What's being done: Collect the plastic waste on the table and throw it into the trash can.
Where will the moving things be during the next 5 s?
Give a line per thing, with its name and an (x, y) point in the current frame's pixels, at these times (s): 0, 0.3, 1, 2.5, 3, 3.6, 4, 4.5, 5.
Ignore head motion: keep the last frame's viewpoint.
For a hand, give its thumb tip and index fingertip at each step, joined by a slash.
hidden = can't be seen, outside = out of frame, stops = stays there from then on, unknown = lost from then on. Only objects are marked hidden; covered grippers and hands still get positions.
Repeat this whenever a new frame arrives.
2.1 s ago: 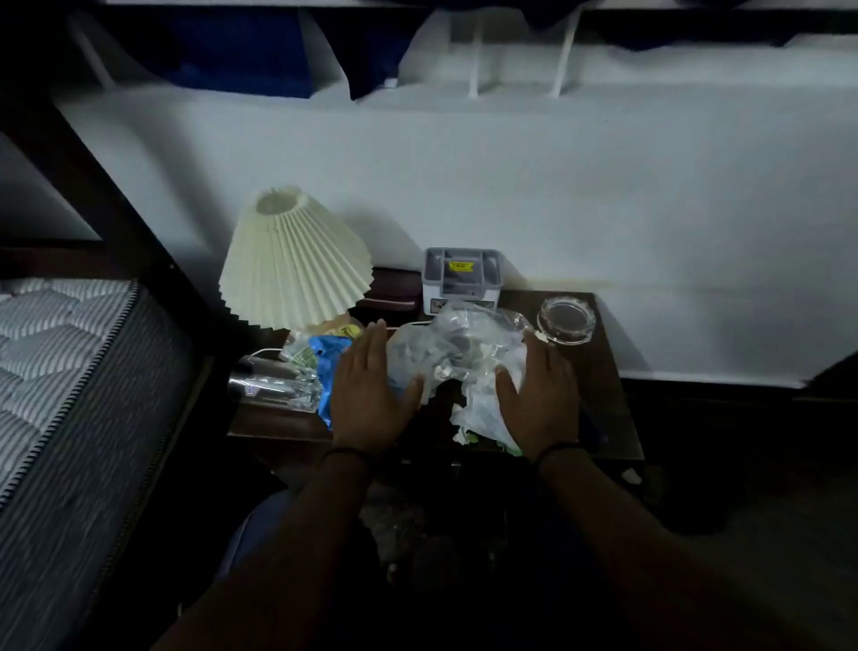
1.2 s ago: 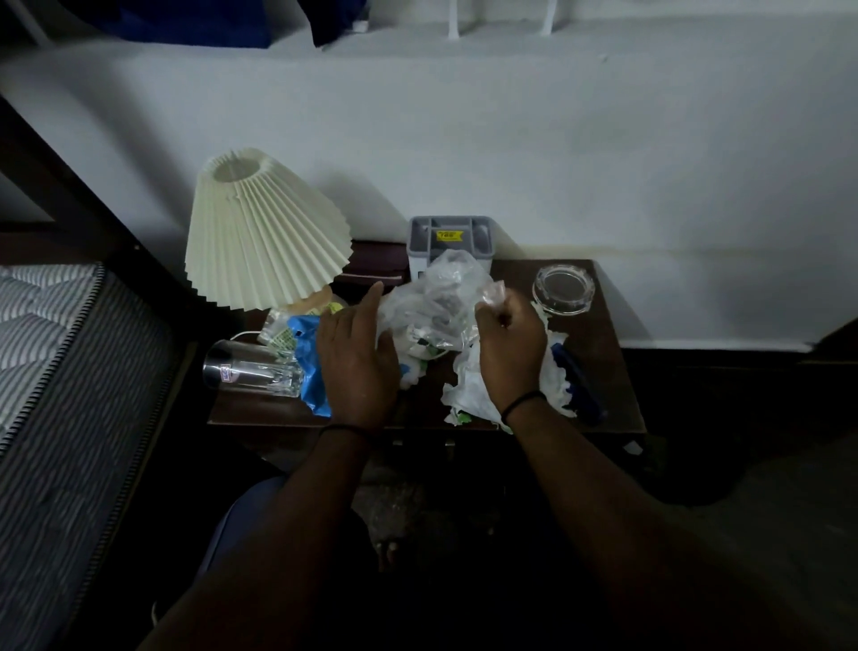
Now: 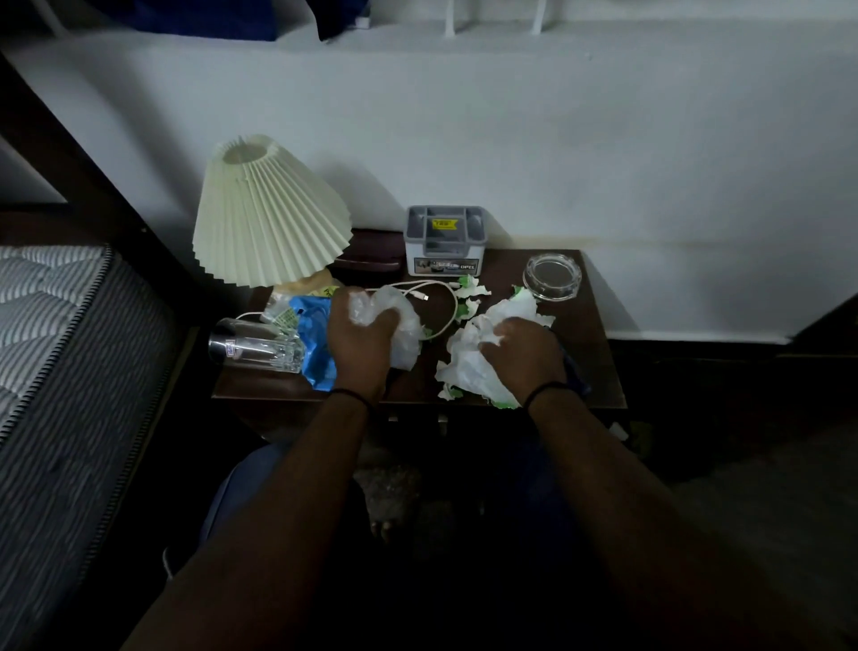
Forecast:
clear plastic bag: (390, 319) (395, 324) (385, 325) (344, 302) (346, 304) (444, 275) (590, 295) (710, 372) (634, 411)
large crumpled white wrapper: (485, 349) (488, 337) (487, 318) (391, 304) (397, 307) (468, 255) (597, 272) (724, 344) (645, 388)
green and white wrapper scrap: (450, 392) (450, 392) (450, 392) (454, 393) (449, 374) (484, 277) (564, 325) (630, 365) (674, 392)
left hand: (399, 310)/(374, 297) (404, 320)/(380, 304) (394, 321)/(373, 307) (361, 310)/(343, 276) (368, 310)/(351, 279) (468, 282)/(462, 259) (568, 267)/(604, 282) (706, 343)/(701, 310) (655, 358)/(649, 350)
right hand: (477, 339)/(489, 341) (465, 362)/(488, 336) (483, 336)/(472, 335) (446, 422)/(452, 364) (451, 382)/(448, 381) (458, 267)/(463, 254) (562, 319)/(583, 266) (690, 360)/(704, 345) (630, 419)/(648, 397)

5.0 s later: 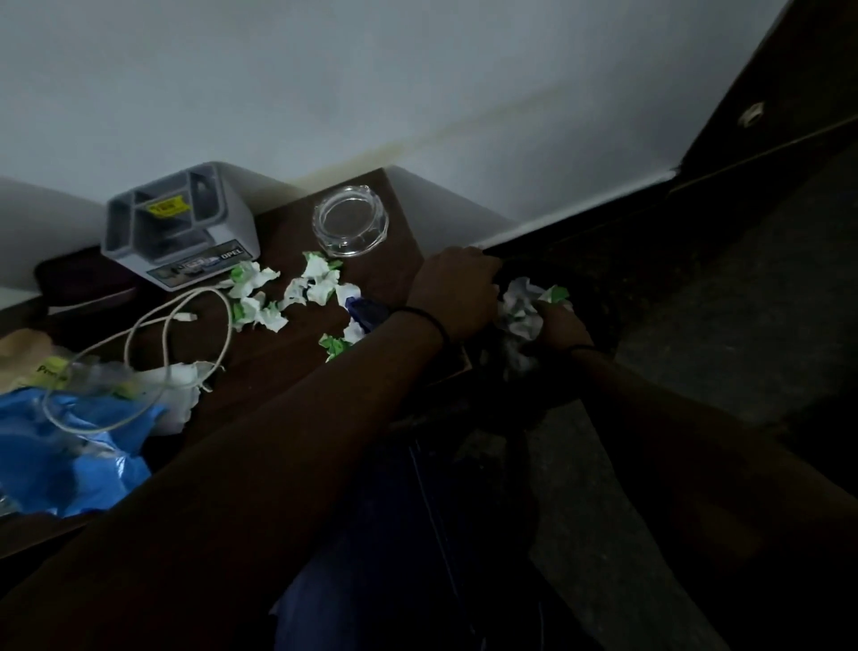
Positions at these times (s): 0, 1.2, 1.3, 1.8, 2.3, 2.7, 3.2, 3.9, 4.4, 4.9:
green and white wrapper scrap: (341, 341) (341, 341) (341, 341) (335, 340) (290, 355) (272, 342) (284, 327) (245, 332) (228, 347) (273, 309)
green and white wrapper scrap: (318, 279) (318, 279) (318, 279) (318, 279) (300, 290) (334, 271) (322, 276) (301, 287) (302, 301) (303, 316)
green and white wrapper scrap: (257, 313) (257, 313) (257, 313) (257, 313) (257, 313) (257, 313) (257, 313) (257, 313) (253, 326) (226, 303)
left hand: (494, 285)/(492, 273) (299, 395)/(286, 355) (319, 390)/(304, 354) (325, 369)/(325, 360) (277, 341)/(272, 339) (245, 332)/(243, 327) (247, 324)/(242, 331) (191, 343)/(199, 327) (158, 345)/(181, 351) (197, 310)/(238, 295)
right hand: (516, 347)/(532, 310) (355, 382)/(347, 329) (360, 383)/(354, 331) (333, 339)/(335, 336) (270, 334)/(281, 296) (325, 302)/(360, 288) (314, 273)/(311, 265) (264, 297)/(274, 293) (246, 326)/(257, 328) (221, 333)/(209, 309)

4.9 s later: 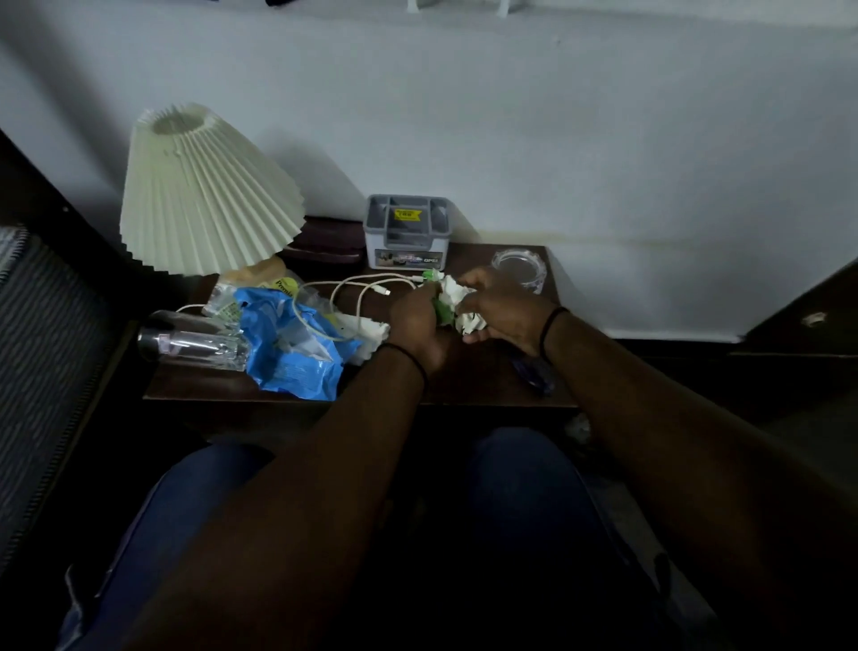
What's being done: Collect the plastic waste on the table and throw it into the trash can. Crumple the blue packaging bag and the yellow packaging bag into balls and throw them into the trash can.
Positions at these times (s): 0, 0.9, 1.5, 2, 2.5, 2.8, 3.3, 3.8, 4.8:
green and white wrapper scrap: (445, 309) (615, 403) (615, 403) hidden hidden hidden hidden hidden hidden
blue packaging bag: (291, 345) (291, 345) (291, 345) (291, 345) (291, 345) (291, 345) (298, 344) (300, 341) (327, 336)
left hand: (437, 286)/(454, 289) (643, 309)/(615, 329) (538, 284)/(551, 290) (366, 290)/(374, 292) (363, 272)/(369, 276) (337, 280)/(344, 283) (240, 312)/(227, 316) (255, 334)/(246, 345) (263, 289)/(255, 309)
right hand: (455, 306)/(450, 289) (632, 370)/(651, 387) (608, 310)/(608, 320) (437, 295)/(441, 285) (443, 286)/(441, 291) (442, 288)/(435, 288) (318, 337)/(354, 338) (320, 354)/(342, 356) (355, 328)/(358, 334)

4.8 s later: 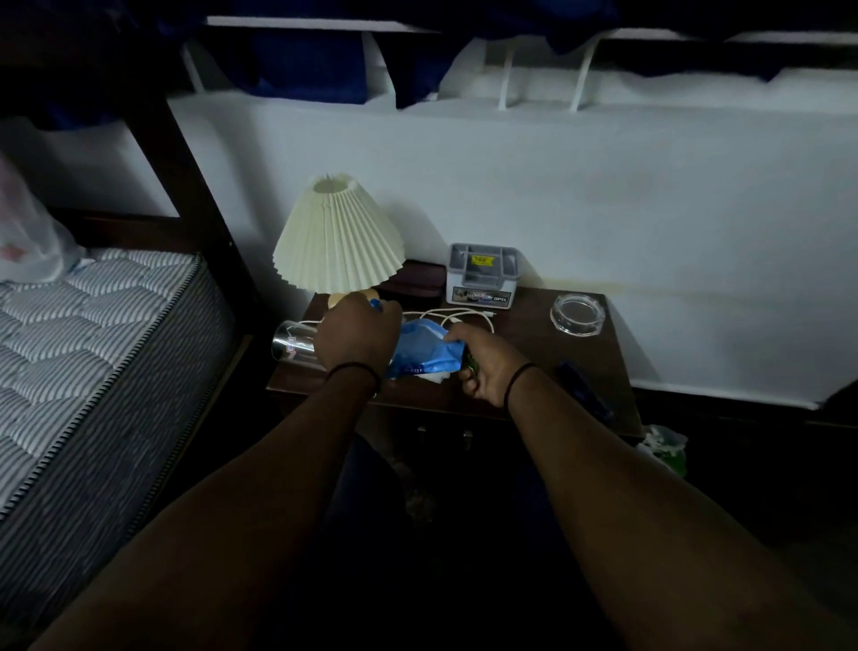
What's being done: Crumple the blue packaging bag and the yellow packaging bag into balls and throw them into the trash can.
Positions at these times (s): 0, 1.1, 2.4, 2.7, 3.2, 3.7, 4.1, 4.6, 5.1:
blue packaging bag: (421, 346) (733, 343) (665, 436) stops
yellow and clear packaging bag: (366, 324) (366, 324) (366, 324) (366, 324) (366, 324) (366, 324) (366, 324) (379, 334) (385, 326)
left hand: (383, 303)/(373, 319) (748, 398)/(737, 399) (569, 331)/(569, 334) (434, 316)/(434, 321) (374, 362)/(370, 370) (392, 369)/(394, 380) (387, 364)/(389, 375) (382, 348)/(370, 361) (364, 347)/(354, 360)
right hand: (445, 340)/(446, 346) (744, 360)/(729, 347) (660, 376)/(667, 392) (512, 338)/(514, 342) (399, 368)/(405, 354) (471, 347)/(470, 349) (471, 360)/(465, 340) (410, 357)/(413, 357) (430, 337)/(425, 340)

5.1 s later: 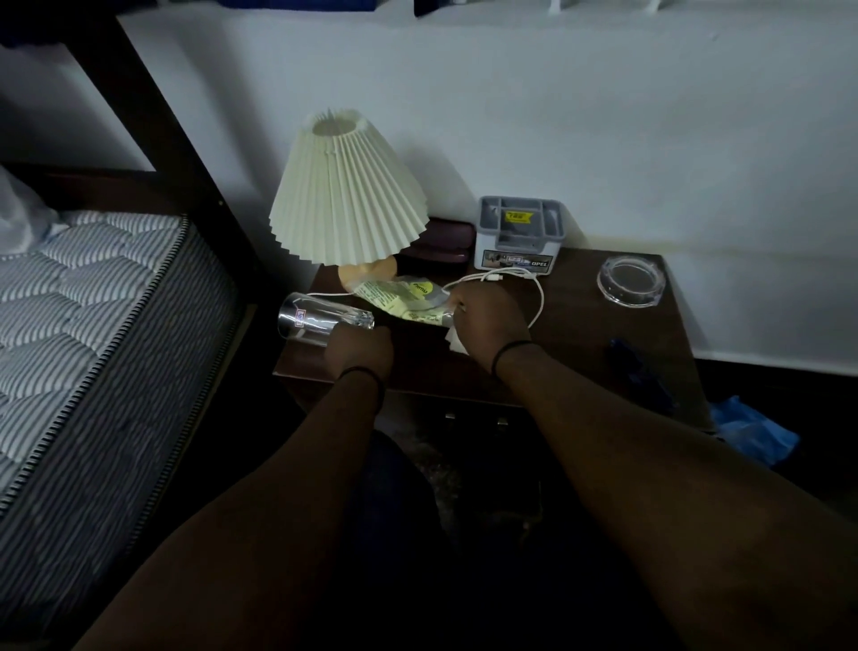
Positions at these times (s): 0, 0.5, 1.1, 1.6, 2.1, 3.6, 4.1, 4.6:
yellow and clear packaging bag: (406, 299) (405, 310) (414, 306) (427, 304) (491, 310) (705, 302) (843, 359) (854, 395)
left hand: (383, 327)/(371, 340) (375, 334)/(364, 343) (367, 326)/(326, 310) (377, 330)/(331, 297) (461, 309)/(465, 309) (696, 291)/(700, 290) (806, 338)/(833, 340) (818, 393)/(795, 400)
right hand: (461, 315)/(454, 318) (455, 305)/(449, 303) (462, 302)/(460, 302) (474, 297)/(470, 297) (501, 278)/(501, 278) (694, 315)/(697, 301) (805, 360)/(801, 317) (825, 387)/(820, 381)

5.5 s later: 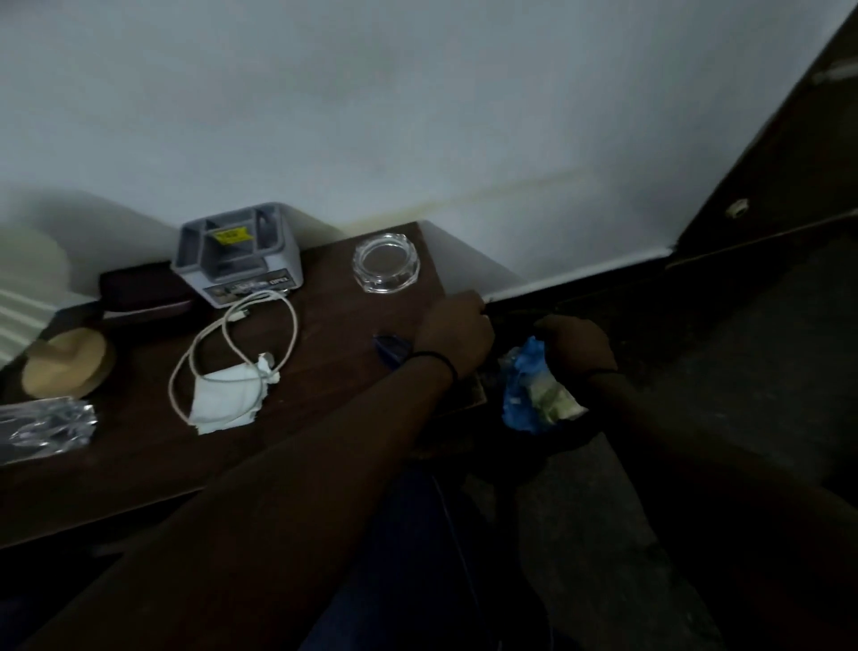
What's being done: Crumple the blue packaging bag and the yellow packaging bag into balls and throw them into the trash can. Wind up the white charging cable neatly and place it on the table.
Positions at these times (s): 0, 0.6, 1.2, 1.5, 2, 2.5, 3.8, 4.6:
white charging cable: (236, 353) (236, 353) (236, 353) (236, 353) (236, 353) (236, 353) (236, 353) (228, 371)
folded white tissue: (227, 397) (227, 397) (227, 397) (227, 397) (227, 397) (227, 397) (239, 392) (185, 394)
small white scrap: (267, 366) (267, 366) (266, 365) (273, 330) (537, 307) hidden hidden hidden
left hand: (481, 314)/(477, 315) (174, 384)/(187, 390) (187, 398)/(187, 385) (158, 388)/(164, 388) (355, 329)/(360, 335) (407, 299)/(409, 296) (242, 402)/(220, 370) (124, 392)/(127, 393)
right hand: (548, 340)/(540, 328) (296, 320)/(299, 330) (254, 354)/(266, 355) (278, 326)/(271, 320) (541, 310)/(533, 312) (537, 370)/(539, 364) (280, 338)/(314, 325) (286, 304)/(277, 293)

